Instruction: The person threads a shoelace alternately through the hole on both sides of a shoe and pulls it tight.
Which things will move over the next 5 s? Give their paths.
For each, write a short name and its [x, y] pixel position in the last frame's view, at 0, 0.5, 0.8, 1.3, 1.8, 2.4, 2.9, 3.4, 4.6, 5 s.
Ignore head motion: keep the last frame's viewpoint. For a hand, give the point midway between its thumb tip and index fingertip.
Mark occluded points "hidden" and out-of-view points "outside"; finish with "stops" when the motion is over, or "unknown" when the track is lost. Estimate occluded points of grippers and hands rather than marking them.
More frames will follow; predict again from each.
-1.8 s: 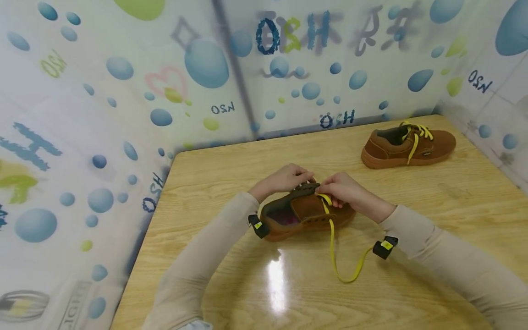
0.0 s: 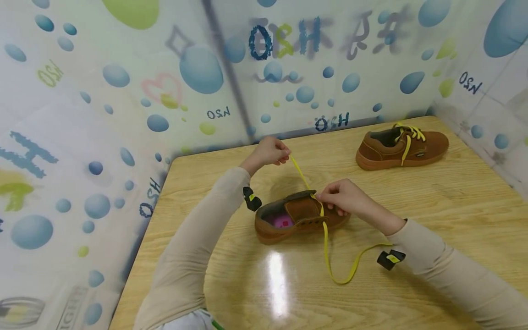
yellow shoelace: [325, 225] [325, 224] [325, 222] [320, 213] [317, 206] [315, 199] [315, 199] [319, 208] [320, 223] [319, 223]
left hand: [285, 153] [287, 147] [290, 146] [287, 138] [287, 125] [284, 109] [287, 107] [310, 150] [306, 218] [306, 218]
right hand: [316, 201] [315, 208] [316, 209] [316, 210] [316, 213] [319, 215] [317, 210] [304, 164] [316, 162] [320, 161]

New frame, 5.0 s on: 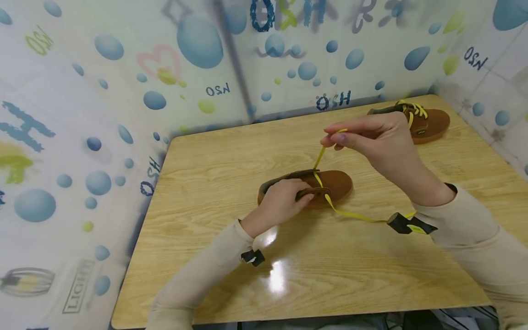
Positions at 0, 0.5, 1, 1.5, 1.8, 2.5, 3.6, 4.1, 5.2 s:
yellow shoelace: [327, 196] [326, 195] [325, 195] [325, 194] [326, 195] [326, 197] [325, 203] [327, 196] [322, 183]
left hand: [309, 196] [308, 195] [308, 196] [308, 196] [308, 196] [318, 198] [327, 253] [318, 232] [311, 193]
right hand: [329, 134] [326, 142] [321, 148] [334, 148] [339, 163] [330, 222] [325, 239] [323, 241] [319, 203]

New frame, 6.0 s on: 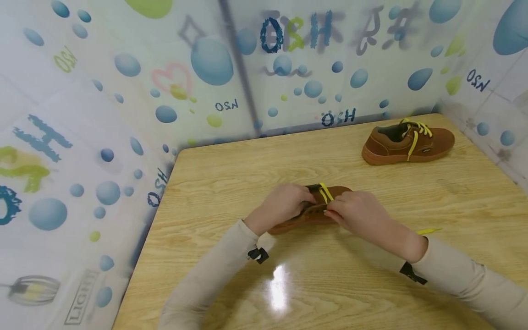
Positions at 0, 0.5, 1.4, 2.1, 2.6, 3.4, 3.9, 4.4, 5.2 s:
yellow shoelace: [328, 194] [320, 195] [325, 199] [324, 198] [324, 198] [323, 198] [323, 199] [322, 198] [335, 207]
left hand: [308, 203] [283, 192] [260, 184] [257, 183] [252, 182] [239, 186] [226, 177] [255, 190] [307, 204]
right hand: [325, 215] [320, 213] [328, 205] [321, 199] [323, 204] [325, 207] [324, 207] [327, 211] [345, 210]

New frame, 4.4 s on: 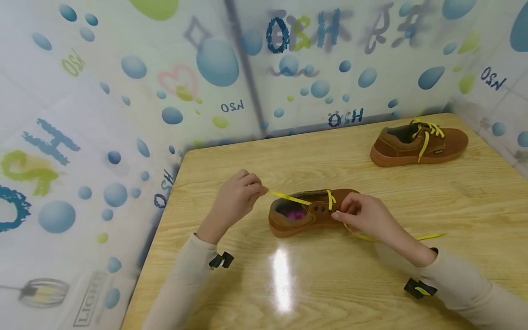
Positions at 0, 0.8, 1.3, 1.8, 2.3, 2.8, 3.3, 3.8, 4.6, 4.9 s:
yellow shoelace: [330, 201] [343, 210] [360, 225] [361, 214] [342, 197] [330, 166] [348, 186] [347, 175] [350, 220] [348, 219]
left hand: [261, 192] [315, 207] [336, 214] [350, 226] [345, 177] [324, 128] [313, 156] [312, 201] [311, 197] [310, 196]
right hand: [335, 214] [353, 214] [358, 230] [364, 202] [352, 183] [328, 202] [337, 165] [339, 117] [320, 177] [322, 187]

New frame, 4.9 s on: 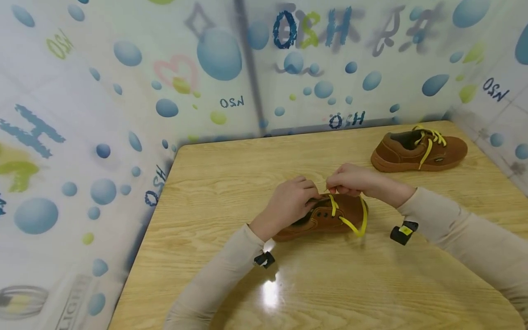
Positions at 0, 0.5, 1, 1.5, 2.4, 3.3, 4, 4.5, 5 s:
yellow shoelace: [355, 225] [353, 225] [352, 225] [355, 224] [351, 219] [329, 203] [321, 214] [317, 223] [324, 214]
left hand: [315, 200] [313, 199] [317, 194] [318, 196] [318, 199] [283, 241] [288, 278] [289, 250] [307, 207]
right hand: [328, 191] [323, 194] [322, 189] [321, 191] [320, 187] [320, 184] [322, 189] [312, 203] [313, 207]

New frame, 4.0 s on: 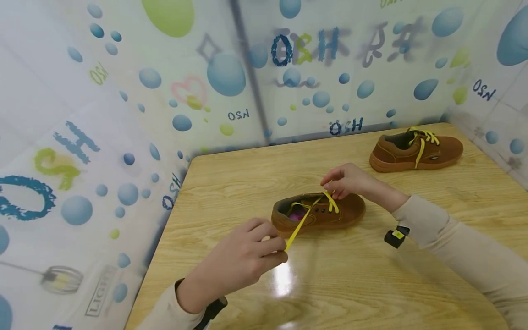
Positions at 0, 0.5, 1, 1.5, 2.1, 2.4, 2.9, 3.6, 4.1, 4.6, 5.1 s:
yellow shoelace: [314, 205] [306, 209] [313, 202] [324, 193] [331, 197] [334, 197] [320, 202] [319, 207] [329, 186] [330, 186] [320, 195]
left hand: [280, 255] [276, 225] [299, 198] [301, 197] [304, 194] [311, 198] [316, 210] [311, 207] [316, 203] [323, 206] [319, 204]
right hand: [318, 186] [306, 197] [303, 196] [310, 197] [318, 196] [325, 189] [315, 197] [317, 195] [326, 161] [322, 158] [320, 192]

